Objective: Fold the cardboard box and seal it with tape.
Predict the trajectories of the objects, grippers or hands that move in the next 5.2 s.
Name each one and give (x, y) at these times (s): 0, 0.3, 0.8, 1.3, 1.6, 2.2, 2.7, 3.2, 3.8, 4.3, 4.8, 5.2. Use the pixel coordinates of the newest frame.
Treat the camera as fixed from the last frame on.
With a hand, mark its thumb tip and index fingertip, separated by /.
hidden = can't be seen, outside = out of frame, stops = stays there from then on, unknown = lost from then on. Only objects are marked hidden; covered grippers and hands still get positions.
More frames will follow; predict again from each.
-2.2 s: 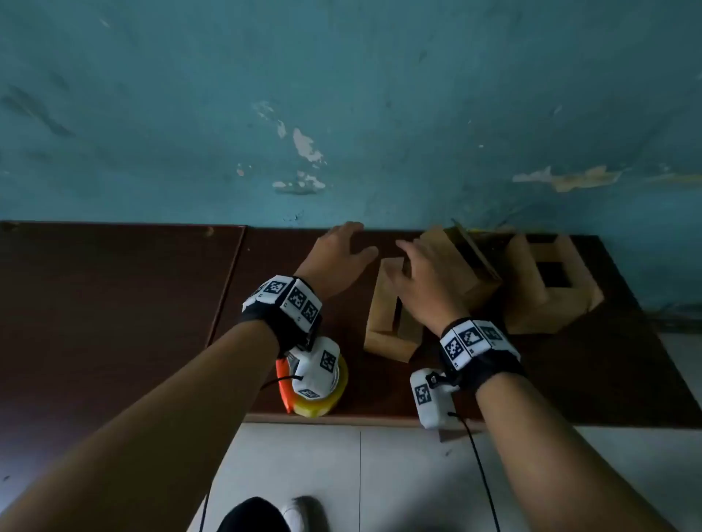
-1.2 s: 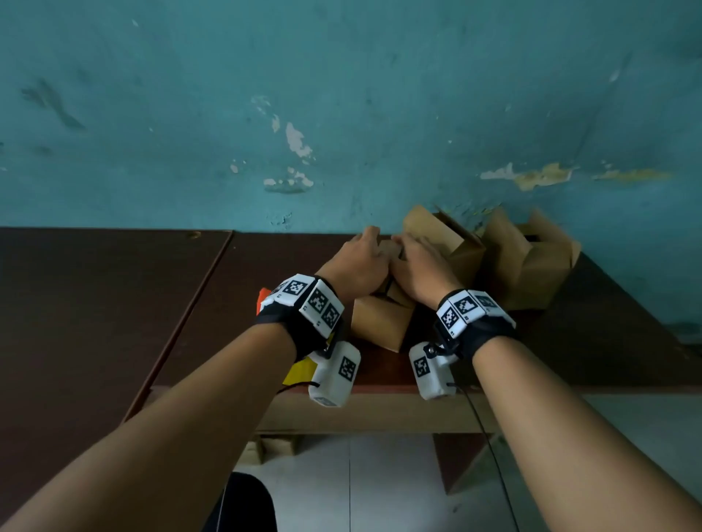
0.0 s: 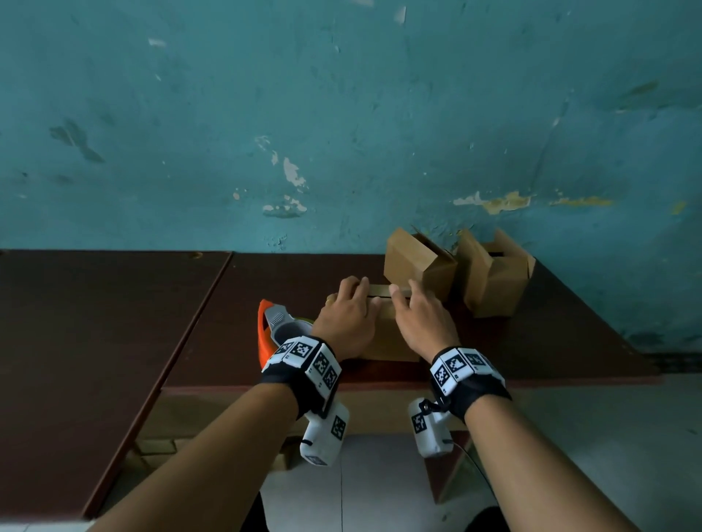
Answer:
orange tape dispenser with tape roll: (279, 331) (279, 331) (279, 331) (279, 331) (266, 350) (269, 329) (271, 296) (345, 245) (393, 263) (390, 267) stops
left hand: (376, 302)/(366, 291) (375, 298)/(362, 293) (359, 289)/(345, 262) (278, 276)/(266, 265) (251, 298)/(239, 289) (247, 315)/(233, 309) (229, 242)/(239, 274) (275, 210)/(285, 221) (331, 250)/(340, 254) (316, 255)/(324, 266) (336, 274)/(342, 265) (322, 277)/(332, 269)
right hand: (394, 285)/(407, 279) (394, 288)/(409, 278) (385, 267)/(408, 261) (289, 288)/(296, 300) (245, 319)/(277, 328) (255, 345)/(279, 343) (270, 288)/(279, 305) (332, 207)/(347, 240) (368, 242)/(384, 256) (357, 240)/(385, 260) (361, 242)/(388, 264) (353, 242)/(393, 249)

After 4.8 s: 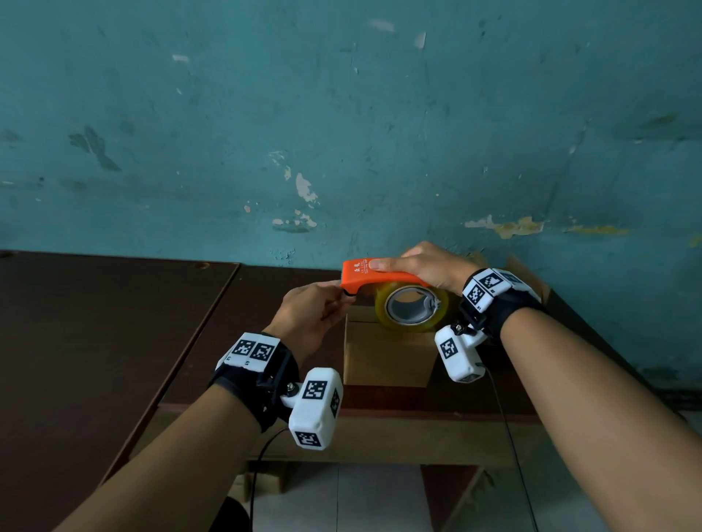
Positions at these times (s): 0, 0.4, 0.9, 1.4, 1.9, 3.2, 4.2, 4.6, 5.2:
orange tape dispenser with tape roll: (401, 292) (401, 292) (432, 291) (424, 298) (422, 300) (426, 303) (433, 304) (442, 304) (448, 302)
left hand: (345, 294)/(352, 286) (330, 297)/(341, 289) (327, 297)/(332, 296) (322, 323)/(327, 322) (337, 332)/(343, 332) (337, 328)/(320, 335) (353, 310)/(358, 319) (352, 304)/(358, 316) (352, 296)/(356, 317)
right hand: (372, 264)/(398, 286) (364, 264)/(404, 273) (386, 263)/(423, 274) (380, 272)/(419, 279) (381, 271)/(419, 279) (381, 270)/(419, 279) (374, 276)/(411, 280) (378, 277)/(414, 282) (383, 279)/(418, 282)

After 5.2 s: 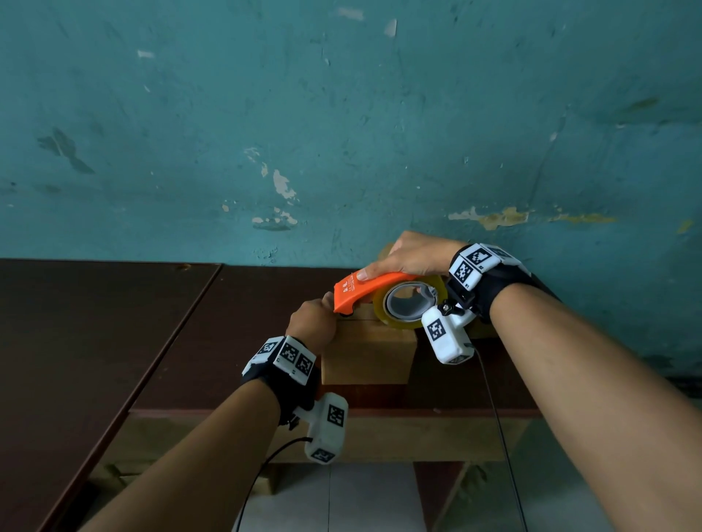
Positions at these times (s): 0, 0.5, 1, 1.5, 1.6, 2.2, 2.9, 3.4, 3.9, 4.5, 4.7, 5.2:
orange tape dispenser with tape roll: (396, 295) (406, 296) (434, 302) (449, 306) (454, 306) (484, 312) (492, 316) (502, 324) (505, 331) (486, 344) (482, 345) (475, 344)
right hand: (355, 275)/(393, 277) (368, 273)/(405, 278) (395, 276)/(437, 284) (424, 281)/(447, 290) (428, 281)/(451, 291) (460, 283)/(481, 296) (473, 290)/(489, 304) (486, 298)/(496, 314) (484, 305)/(503, 322) (463, 321)/(480, 335) (456, 321)/(476, 335) (449, 319)/(467, 335)

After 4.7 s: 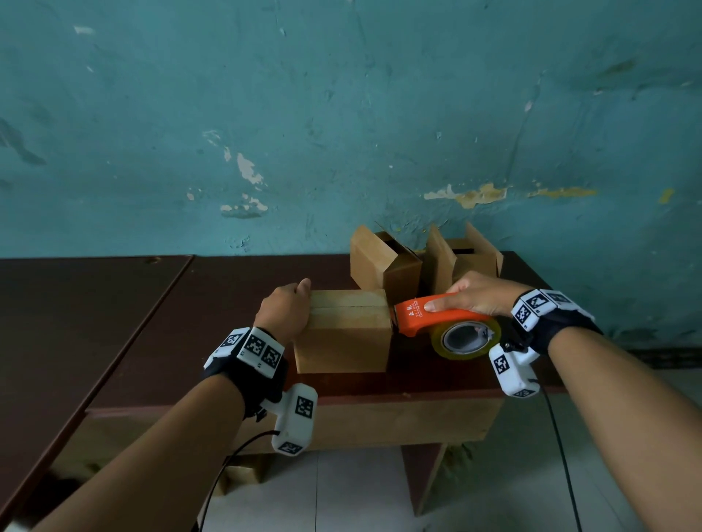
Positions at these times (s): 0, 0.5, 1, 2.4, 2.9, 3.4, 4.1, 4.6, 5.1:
small brown cardboard box: (343, 331) (342, 331) (343, 332) (325, 315) (297, 314) (285, 316) (286, 314) (279, 318) (251, 320)
orange tape dispenser with tape roll: (452, 326) (445, 326) (445, 328) (406, 300) (320, 293) (336, 309) (330, 340) (343, 336) (343, 336)
left hand: (303, 276)/(304, 298) (303, 276)/(305, 294) (303, 277)/(306, 296) (270, 279)/(263, 307) (272, 293)/(258, 320) (265, 299)/(253, 311) (263, 298)/(262, 299) (236, 298)/(252, 294) (237, 291)/(202, 285)
right hand: (424, 303)/(448, 316) (417, 301)/(439, 316) (416, 300)/(439, 315) (414, 294)/(408, 290) (328, 311)/(336, 298) (341, 323)/(361, 326) (322, 300)/(344, 285) (285, 270)/(324, 253) (246, 295)/(294, 299)

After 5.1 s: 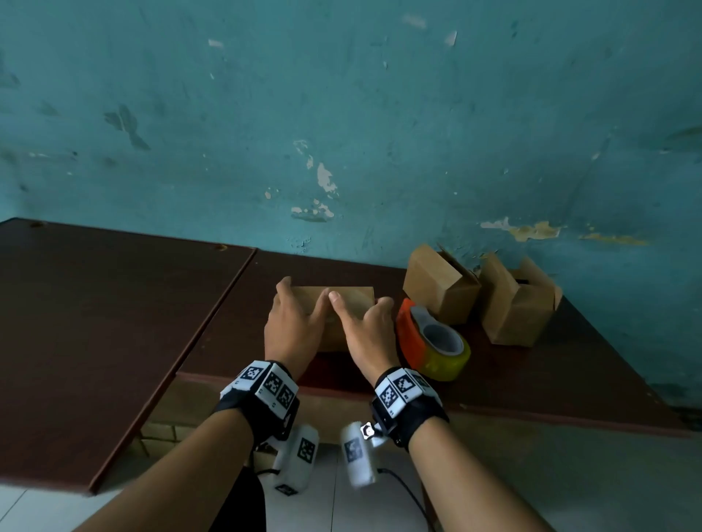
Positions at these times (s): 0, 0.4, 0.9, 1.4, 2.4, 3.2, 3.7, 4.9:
small brown cardboard box: (332, 315) (333, 312) (333, 311) (336, 311) (338, 312) (327, 320) (329, 323) (352, 341)
orange tape dispenser with tape roll: (432, 342) (432, 342) (432, 342) (432, 342) (432, 342) (432, 342) (432, 342) (420, 328)
left hand: (328, 288)/(292, 277) (322, 287)/(290, 288) (288, 282)/(298, 291) (293, 280)/(302, 310) (328, 296)/(293, 280) (303, 295)/(296, 303) (327, 307)/(306, 318) (340, 290)/(318, 304)
right hand: (335, 292)/(368, 302) (347, 288)/(364, 302) (373, 284)/(363, 318) (370, 290)/(353, 315) (351, 291)/(367, 305) (370, 281)/(361, 308) (372, 289)/(374, 292) (419, 333)/(422, 311)

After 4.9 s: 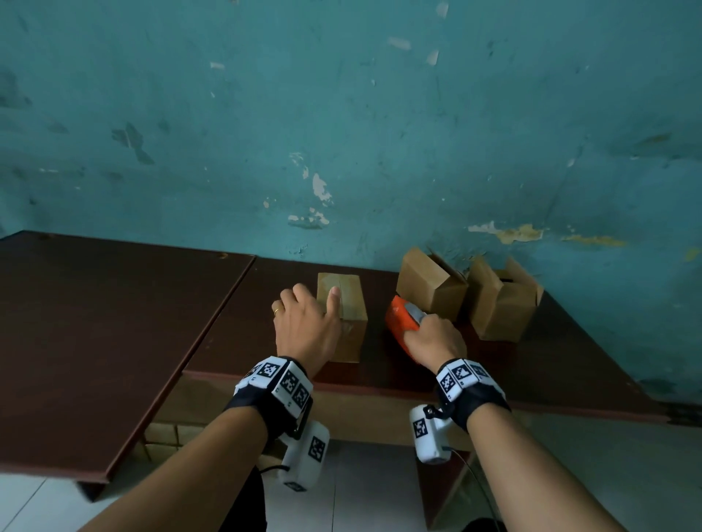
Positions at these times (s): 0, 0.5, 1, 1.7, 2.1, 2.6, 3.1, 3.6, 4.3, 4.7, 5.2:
orange tape dispenser with tape roll: (408, 321) (429, 312) (414, 319) (394, 315) (401, 313) (419, 314) (432, 317) (437, 323) (429, 336) stops
left hand: (335, 289)/(315, 303) (358, 264)/(350, 280) (353, 268)/(359, 279) (337, 286)/(322, 270) (325, 287)/(311, 271) (304, 291)/(291, 280) (297, 294)/(287, 284) (299, 297)/(288, 286) (296, 304)/(289, 294) (317, 293)/(294, 308) (340, 307)/(294, 318)
right hand: (410, 329)/(412, 309) (424, 273)/(423, 302) (402, 286)/(400, 305) (376, 286)/(387, 302) (384, 287)/(397, 302) (402, 289)/(415, 305) (417, 295)/(431, 309) (421, 301)/(432, 315) (410, 314)/(422, 330) (414, 320)/(415, 331) (419, 319)/(417, 330)

